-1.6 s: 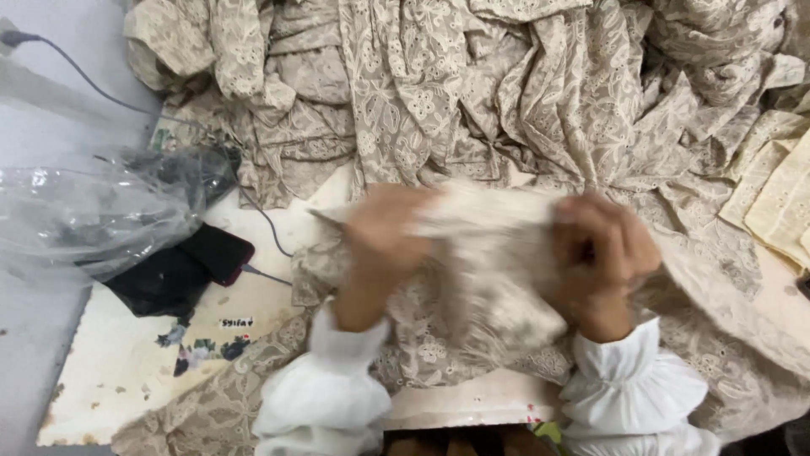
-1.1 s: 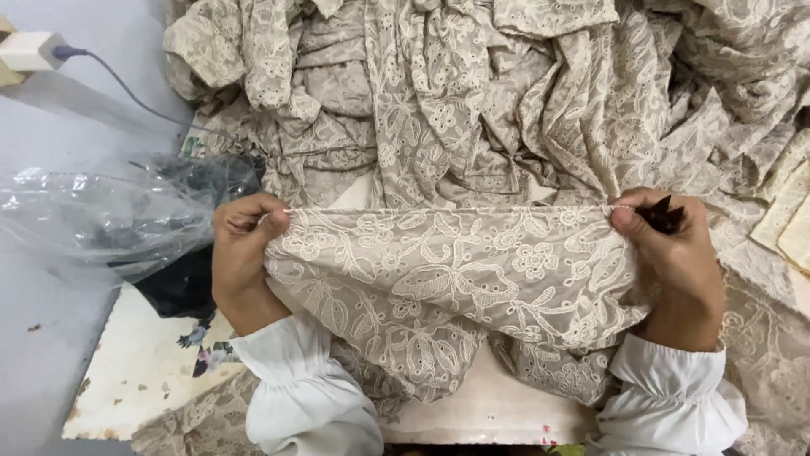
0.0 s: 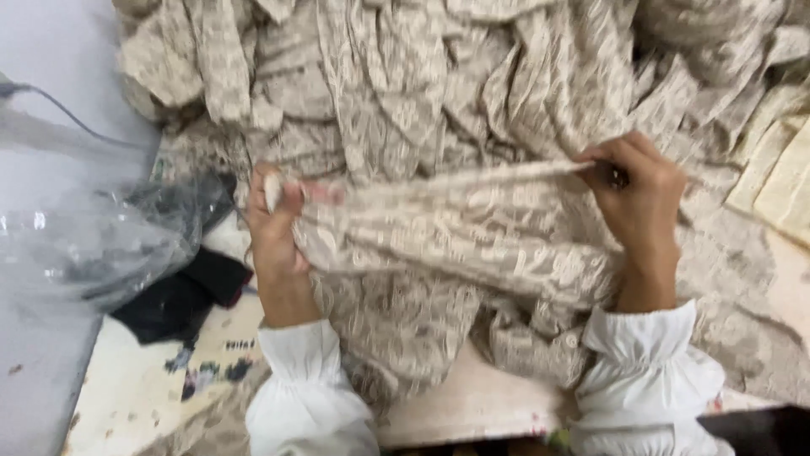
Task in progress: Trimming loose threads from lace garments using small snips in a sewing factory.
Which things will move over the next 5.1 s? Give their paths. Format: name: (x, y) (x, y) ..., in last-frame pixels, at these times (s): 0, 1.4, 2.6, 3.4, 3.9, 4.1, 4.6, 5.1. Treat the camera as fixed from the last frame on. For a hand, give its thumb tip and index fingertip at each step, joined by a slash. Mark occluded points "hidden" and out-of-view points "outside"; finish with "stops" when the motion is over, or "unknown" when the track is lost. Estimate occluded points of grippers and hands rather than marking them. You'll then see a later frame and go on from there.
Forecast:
beige embroidered lace garment: (462, 253) (473, 221) (456, 223) (481, 251) (490, 252) (492, 258) stops
small dark thread snips: (613, 174) (544, 250) (484, 238) (540, 188) (556, 202) (550, 214) (570, 213) (548, 219)
left hand: (299, 184)/(279, 186) (487, 251)/(478, 257) (455, 247)/(460, 271) (462, 202)/(462, 203) (476, 219)/(478, 223) (474, 224)/(472, 218) (467, 234)/(464, 248) (474, 236)/(469, 252)
right hand: (575, 160)/(583, 156) (484, 251)/(486, 243) (484, 241)/(488, 233) (496, 185)/(493, 185) (496, 213)/(498, 201) (490, 210)/(501, 204) (534, 213)/(526, 209) (535, 228)/(531, 209)

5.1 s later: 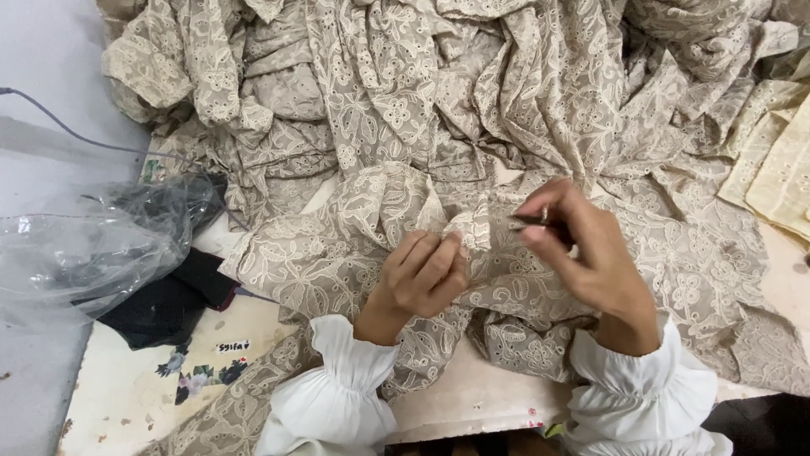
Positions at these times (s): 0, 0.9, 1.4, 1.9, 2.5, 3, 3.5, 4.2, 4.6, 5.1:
beige embroidered lace garment: (487, 263) (487, 265) (487, 275) (491, 280) (489, 279) (495, 275) (488, 275) (498, 269) (499, 271) (516, 265)
small dark thread snips: (538, 223) (539, 239) (547, 232) (623, 218) (522, 241) (635, 253) (531, 233) (604, 250) (659, 247) (716, 231)
left hand: (463, 242)/(458, 258) (459, 252)/(462, 269) (489, 256)/(483, 244) (486, 263)/(487, 248) (473, 250)/(473, 232) (477, 260)/(487, 246) (472, 256)/(476, 241) (474, 245)/(475, 230) (485, 250)/(481, 241) (453, 265)/(459, 243)
right hand: (525, 233)/(520, 214) (516, 251)/(512, 218) (493, 241)/(495, 195) (604, 205)/(568, 206) (519, 244)/(530, 233) (577, 235)/(569, 255) (520, 241)/(522, 218) (560, 246)/(561, 252) (630, 220)/(627, 231) (650, 212)/(634, 210)

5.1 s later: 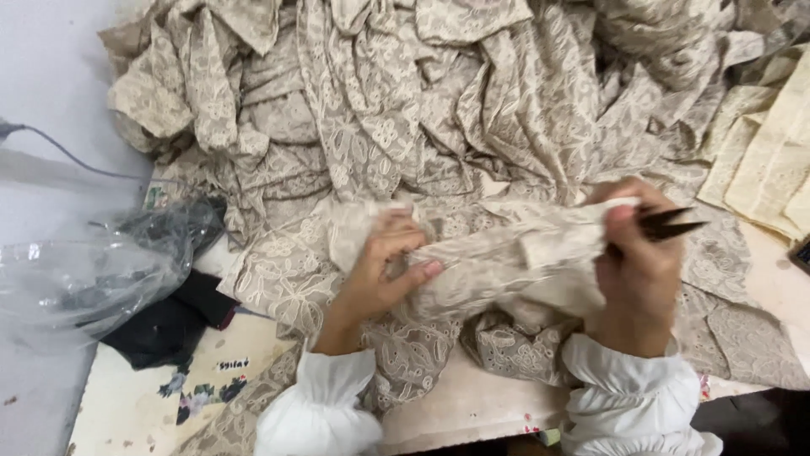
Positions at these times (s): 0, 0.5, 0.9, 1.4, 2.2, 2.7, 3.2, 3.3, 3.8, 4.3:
beige embroidered lace garment: (494, 266) (511, 274) (479, 252) (523, 286) (494, 268) (504, 282) (516, 285) (514, 284) (517, 280) (507, 285)
small dark thread snips: (664, 224) outside (727, 182) (711, 202) (623, 218) (605, 243) (575, 234) (554, 228) (594, 214) (523, 247)
left hand: (437, 269)/(443, 249) (379, 273)/(360, 275) (301, 216)/(267, 189) (497, 238)/(504, 239) (466, 250)/(467, 265) (496, 256)/(478, 250) (502, 265)/(532, 251) (501, 259)/(519, 234) (492, 255)/(512, 224) (494, 250)/(511, 216)
right hand: (606, 210)/(595, 209) outside/(801, 134) (689, 151)/(687, 167) (647, 199)/(640, 209) (569, 203)/(573, 190) (548, 229)/(543, 245) (536, 228)/(523, 222) (558, 241)/(528, 206) (609, 213)/(568, 189) (506, 252)/(505, 246)

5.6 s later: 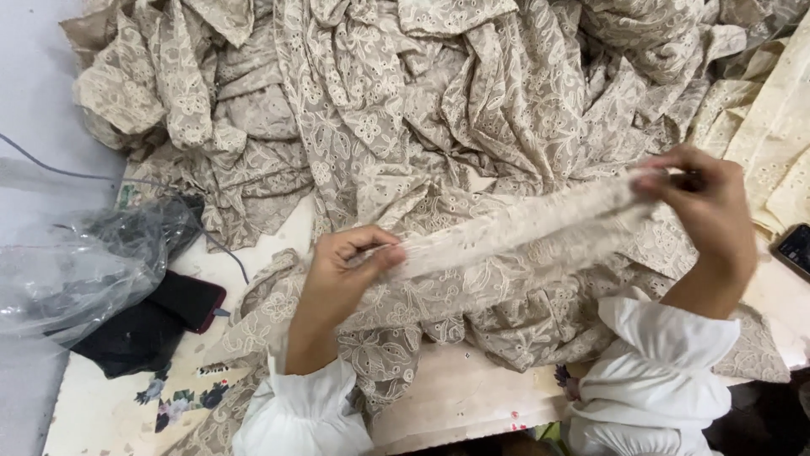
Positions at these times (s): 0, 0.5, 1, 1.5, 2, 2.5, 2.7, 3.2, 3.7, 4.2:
beige embroidered lace garment: (487, 272) (473, 275) (478, 271) (479, 280) (481, 286) (484, 309) (489, 302) (477, 302) (479, 304) (480, 295)
small dark thread snips: (687, 182) (607, 220) (601, 231) (577, 255) (519, 256) (503, 302) (552, 268) (497, 266) (494, 268) (541, 252)
left hand: (407, 251)/(410, 261) (409, 262)/(404, 270) (447, 282)/(420, 276) (461, 286)/(438, 271) (463, 287)/(438, 266) (480, 291)/(460, 282) (475, 293)/(458, 286) (463, 285)/(442, 287) (467, 290)/(448, 289) (468, 292)/(449, 287)
right hand: (645, 182)/(642, 166) (557, 227)/(559, 232) (542, 215)/(544, 194) (548, 283)/(542, 225) (505, 259)/(512, 252) (481, 277)/(484, 271) (506, 275)/(502, 256) (492, 272)/(499, 253) (487, 268)/(496, 257) (518, 276)/(524, 236)

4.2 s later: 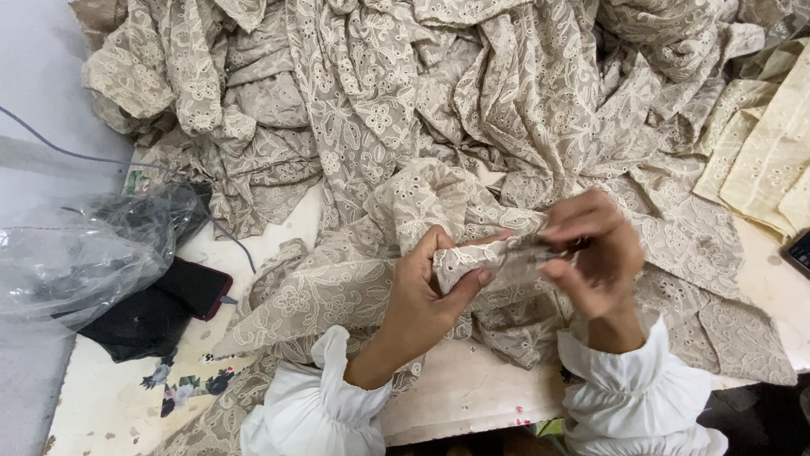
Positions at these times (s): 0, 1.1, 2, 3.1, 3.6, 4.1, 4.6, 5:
beige embroidered lace garment: (494, 285) (488, 257) (545, 223) (543, 222) (523, 232) (510, 245) (475, 198) (504, 236)
small dark thread snips: (557, 244) (655, 245) (777, 224) outside (747, 187) (614, 256) (681, 218) (698, 190)
left hand: (482, 282)/(463, 276) (381, 207)/(365, 203) (449, 111)/(469, 145) (498, 234)/(482, 226) (450, 267)/(445, 276) (450, 245)/(456, 230) (354, 129)/(357, 115) (386, 214)/(356, 253)
right hand: (533, 267)/(541, 228) (634, 219)/(641, 218) (751, 158)/(741, 190) outside/(797, 169) (732, 144)/(729, 146) (553, 244)/(556, 248) (634, 196)/(630, 202) (651, 166)/(651, 176)

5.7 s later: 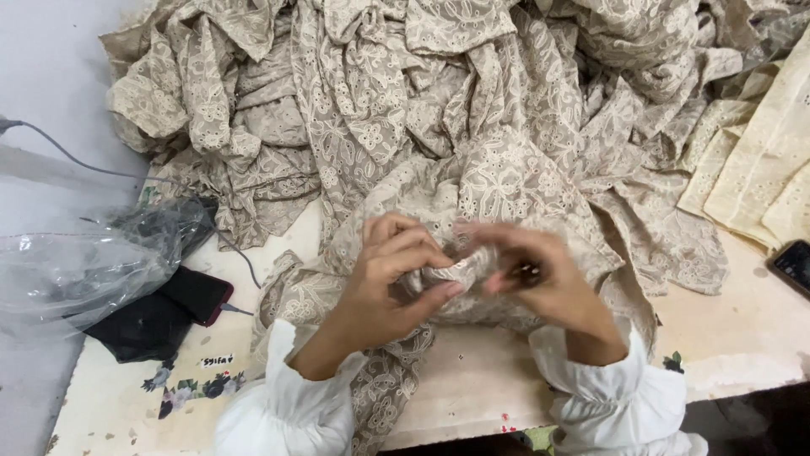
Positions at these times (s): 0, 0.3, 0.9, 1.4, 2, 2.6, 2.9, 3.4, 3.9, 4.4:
beige embroidered lace garment: (481, 241) (490, 249) (500, 260) (570, 200) (556, 238) (469, 244) (463, 244) (444, 242) (459, 252) (404, 180)
small dark thread snips: (523, 270) (680, 269) (642, 212) (621, 262) (687, 302) (642, 191) (656, 201) (582, 223) (499, 375) (552, 265)
left hand: (460, 296)/(451, 276) (439, 263)/(411, 249) (450, 312)/(441, 287) (558, 257)/(549, 252) (506, 231)/(523, 229) (362, 269)/(345, 249) (331, 252)/(334, 253) (392, 278)/(396, 289) (446, 222)/(391, 169) (330, 169)/(311, 147)
right hand: (495, 281)/(467, 239) (628, 255)/(631, 243) (591, 177)/(589, 179) (568, 238)/(553, 225) (634, 282)/(617, 284) (601, 175)/(593, 180) (616, 181)/(611, 189) (533, 196)/(556, 177) (469, 354)/(454, 341) (528, 233)/(525, 232)

